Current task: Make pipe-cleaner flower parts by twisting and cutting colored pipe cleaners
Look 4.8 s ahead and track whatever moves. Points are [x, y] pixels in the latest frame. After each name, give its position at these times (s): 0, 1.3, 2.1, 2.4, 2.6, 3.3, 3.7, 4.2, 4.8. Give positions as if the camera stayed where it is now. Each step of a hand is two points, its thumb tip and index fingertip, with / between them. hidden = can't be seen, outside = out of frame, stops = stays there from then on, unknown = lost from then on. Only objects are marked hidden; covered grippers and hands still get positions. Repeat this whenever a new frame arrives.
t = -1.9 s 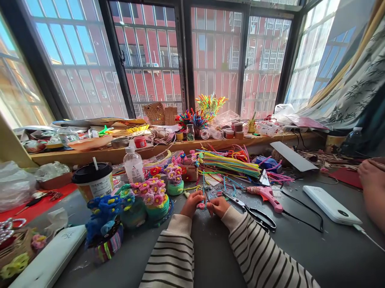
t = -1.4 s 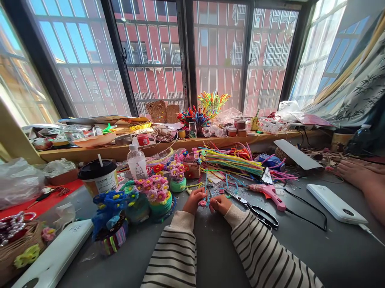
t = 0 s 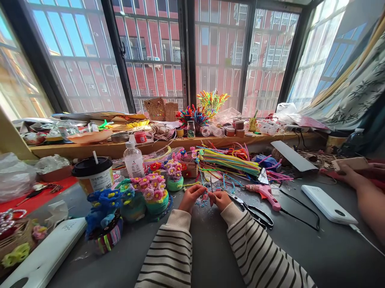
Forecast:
right hand: [208, 192]/[211, 206] [206, 198]/[205, 212] [201, 202]/[210, 212] [202, 200]/[208, 212] [201, 201]/[207, 212] [206, 198]/[207, 212] [203, 198]/[209, 209] stops

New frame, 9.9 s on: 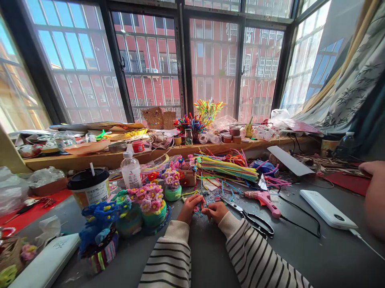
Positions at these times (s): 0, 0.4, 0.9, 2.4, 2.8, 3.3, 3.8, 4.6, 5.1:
right hand: [200, 210]/[209, 220] [203, 207]/[208, 221] [202, 209]/[209, 220] [202, 210]/[208, 222] [202, 209]/[210, 221] [207, 206]/[206, 221] [202, 209]/[210, 219] stops

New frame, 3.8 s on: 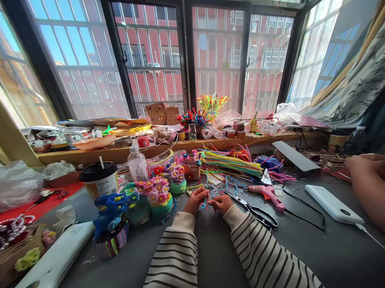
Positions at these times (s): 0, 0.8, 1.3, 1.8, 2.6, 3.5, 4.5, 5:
pink and blue pipe-cleaner flower: [206, 201] [206, 204] [205, 204] [203, 204] [205, 203] [199, 181] [209, 188] [207, 191]
left hand: [207, 192]/[206, 197] [210, 193]/[207, 198] [209, 193]/[207, 198] [208, 191]/[206, 197] [209, 193]/[208, 198] [201, 187]/[202, 183] [208, 193]/[208, 191] [205, 193]/[206, 192]
right hand: [206, 202]/[214, 212] [208, 201]/[213, 212] [205, 201]/[212, 212] [207, 199]/[213, 212] [212, 194]/[212, 208] [209, 194]/[209, 203] [207, 200]/[208, 212] [208, 202]/[207, 211]

